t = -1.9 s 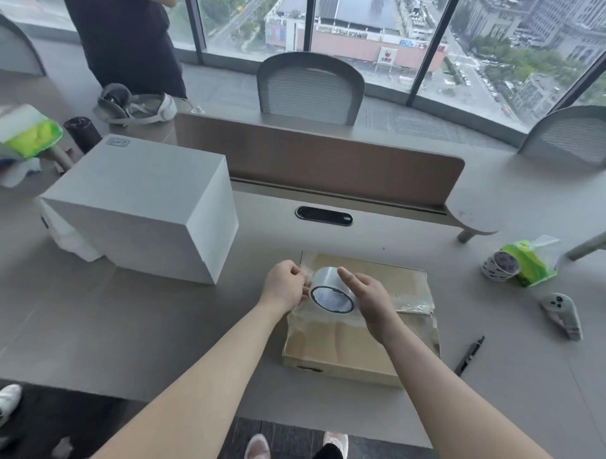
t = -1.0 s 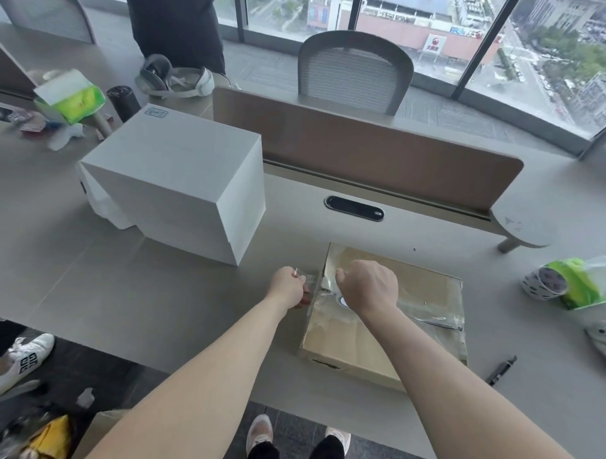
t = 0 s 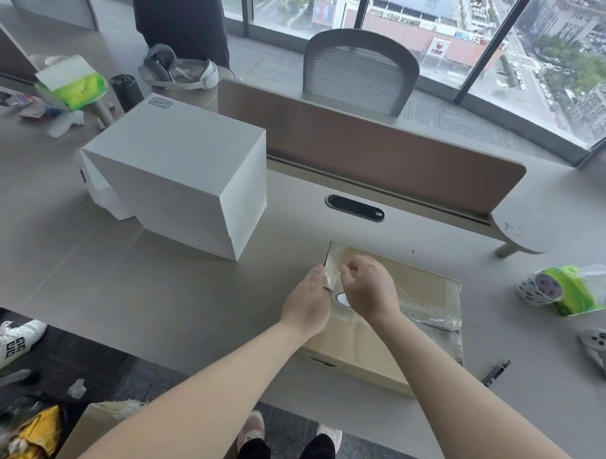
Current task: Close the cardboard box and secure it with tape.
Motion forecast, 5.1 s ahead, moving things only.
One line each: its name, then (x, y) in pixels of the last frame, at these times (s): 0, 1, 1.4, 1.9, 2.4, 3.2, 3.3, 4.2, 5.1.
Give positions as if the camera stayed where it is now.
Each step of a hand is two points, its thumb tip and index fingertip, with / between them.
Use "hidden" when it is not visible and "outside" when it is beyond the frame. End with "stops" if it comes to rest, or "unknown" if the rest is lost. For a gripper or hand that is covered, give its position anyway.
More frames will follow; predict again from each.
clear tape roll: (343, 293) (383, 308) (400, 309) (413, 317) (421, 317) (465, 330) (470, 332) (488, 341) (470, 348)
left hand: (320, 286)/(327, 268) (346, 308)/(332, 267) (348, 306)/(331, 266) (355, 309)/(341, 269) (372, 313)/(358, 269) (408, 333)/(385, 280) (410, 333)/(386, 280) (459, 349)/(429, 291) (464, 334)/(463, 300)
right hand: (347, 266)/(353, 279) (373, 286)/(392, 304) (396, 285)/(402, 295) (403, 293)/(412, 305) (412, 296)/(426, 310) (452, 310)/(460, 314) (464, 309)/(465, 304) (476, 321)/(494, 337) (480, 331)/(475, 336)

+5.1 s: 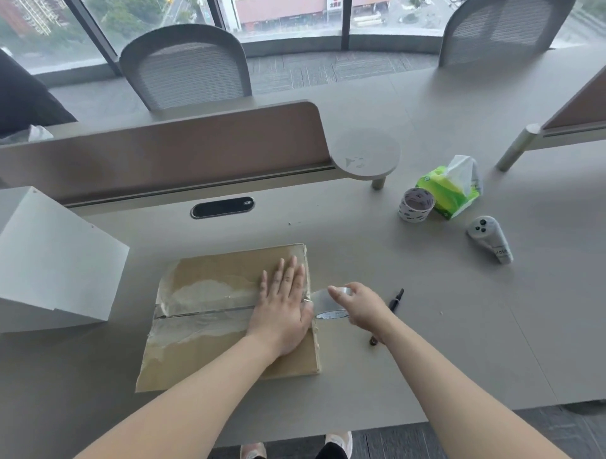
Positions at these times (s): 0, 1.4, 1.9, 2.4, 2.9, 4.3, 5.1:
clear tape roll: (333, 304) (346, 303) (342, 303) (339, 304) (352, 294) (374, 280) (375, 281)
black utility knife: (388, 315) (387, 319) (389, 308) (383, 325) (350, 345) (386, 344) (392, 339)
left hand: (308, 298)/(299, 263) (345, 300)/(328, 296) (337, 299)/(330, 292) (328, 315)/(327, 299) (350, 297)/(351, 302) (369, 286)/(361, 286) (350, 282)/(368, 285)
right hand: (329, 285)/(343, 288) (390, 315)/(390, 322) (380, 301)/(386, 310) (366, 310)/(375, 325) (332, 316)/(331, 326) (384, 328)/(381, 336) (379, 291)/(387, 265)

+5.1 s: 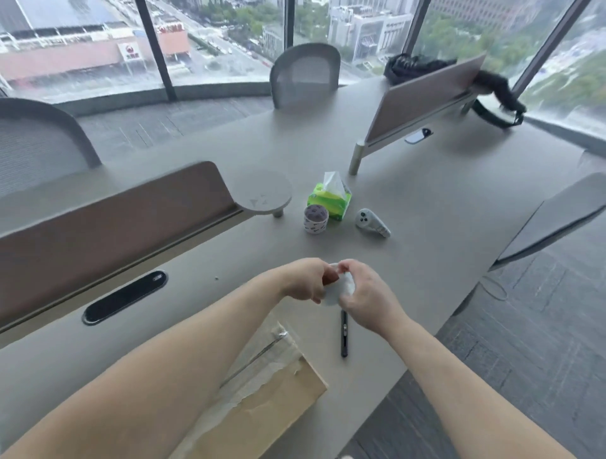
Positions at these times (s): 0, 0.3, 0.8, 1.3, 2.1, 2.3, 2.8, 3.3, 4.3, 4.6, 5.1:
clear tape roll: (339, 286) (327, 276) (310, 270) (294, 241) (280, 230) (281, 230) (281, 227) stops
left hand: (317, 298)/(331, 292) (307, 270)/(327, 259) (290, 242)/(293, 222) (283, 221)/(271, 224) (271, 209)/(265, 218) (271, 207)/(260, 218) (265, 211)/(254, 223) (259, 264)/(256, 270) (274, 359)/(257, 325) (276, 358)/(258, 324) (219, 372)/(194, 352)
right hand: (343, 292)/(337, 270) (326, 280)/(333, 265) (298, 247)/(297, 246) (289, 214)/(290, 215) (281, 201)/(280, 206) (280, 202)/(288, 202) (287, 200)/(290, 209) (291, 248)/(293, 248) (271, 343)/(272, 348) (273, 331)/(273, 342) (260, 347)/(276, 334)

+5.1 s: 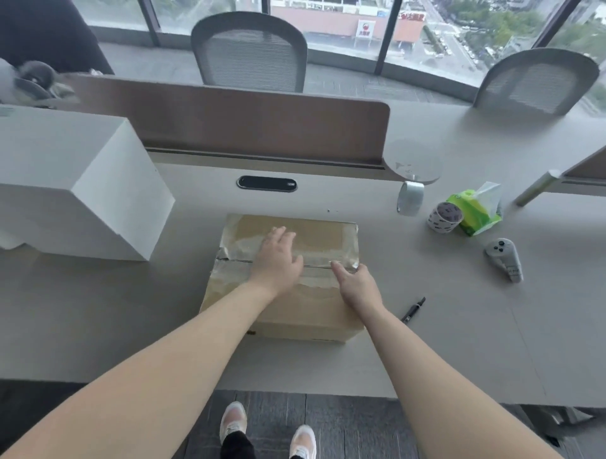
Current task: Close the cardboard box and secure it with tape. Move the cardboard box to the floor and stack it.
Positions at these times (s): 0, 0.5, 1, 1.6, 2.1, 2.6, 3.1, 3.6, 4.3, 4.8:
taped brown cardboard box: (286, 276) (286, 275) (283, 272) (280, 272) (223, 318) outside hidden hidden hidden hidden
left hand: (299, 252)/(291, 229) (238, 257)/(217, 261) (234, 258)/(224, 268) (232, 255)/(210, 256) (148, 341)/(112, 361) outside unknown
right hand: (335, 260)/(350, 267) (337, 262)/(355, 273) (328, 267)/(347, 276) (326, 267)/(344, 276) (266, 282)/(283, 279) outside unknown

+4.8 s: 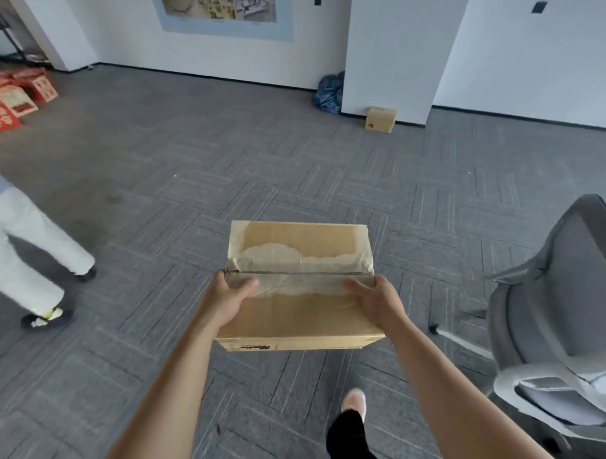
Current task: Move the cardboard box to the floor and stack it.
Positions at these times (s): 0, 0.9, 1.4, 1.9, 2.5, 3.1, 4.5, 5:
taped brown cardboard box: (300, 285) (335, 131) (348, 95) (357, 66) (360, 49) (379, 40) (387, 84) (384, 98)
left hand: (257, 277)/(242, 276) (312, 120)/(298, 126) (331, 81)/(319, 87) (343, 57)/(332, 62) (348, 40)/(338, 45) (369, 32)/(358, 37) (379, 80)/(374, 83) (377, 95)/(375, 96)
right hand: (345, 277)/(358, 281) (359, 125)/(368, 134) (369, 93)/(375, 102) (375, 64)/(379, 71) (374, 47)/(378, 54) (392, 38)/(395, 44) (396, 84)/(399, 86) (394, 99)/(395, 101)

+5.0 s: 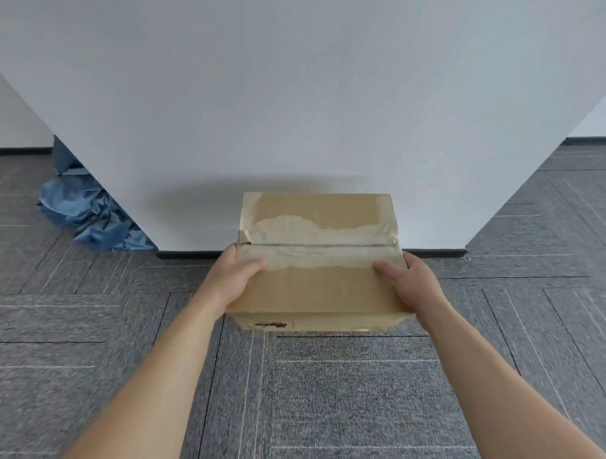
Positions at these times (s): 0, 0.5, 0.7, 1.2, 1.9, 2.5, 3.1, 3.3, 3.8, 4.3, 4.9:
taped brown cardboard box: (318, 258) (321, 267) (319, 268) (319, 257) (315, 247) (314, 257) stops
left hand: (269, 258)/(261, 252) (271, 263)/(251, 258) (269, 265)/(250, 258) (270, 261)/(260, 260) (264, 252)/(258, 251) (242, 289)/(257, 287) (245, 284)/(259, 279) (245, 284)/(260, 281) (245, 289)/(259, 283) (249, 289)/(262, 286) (284, 271)/(256, 258)
right hand: (376, 262)/(382, 258) (371, 265)/(384, 261) (374, 265)/(389, 261) (370, 263)/(391, 255) (370, 248)/(381, 238) (398, 267)/(386, 278) (392, 274)/(382, 269) (391, 273)/(383, 269) (393, 275)/(381, 272) (392, 279)/(380, 279) (366, 270)/(391, 246)

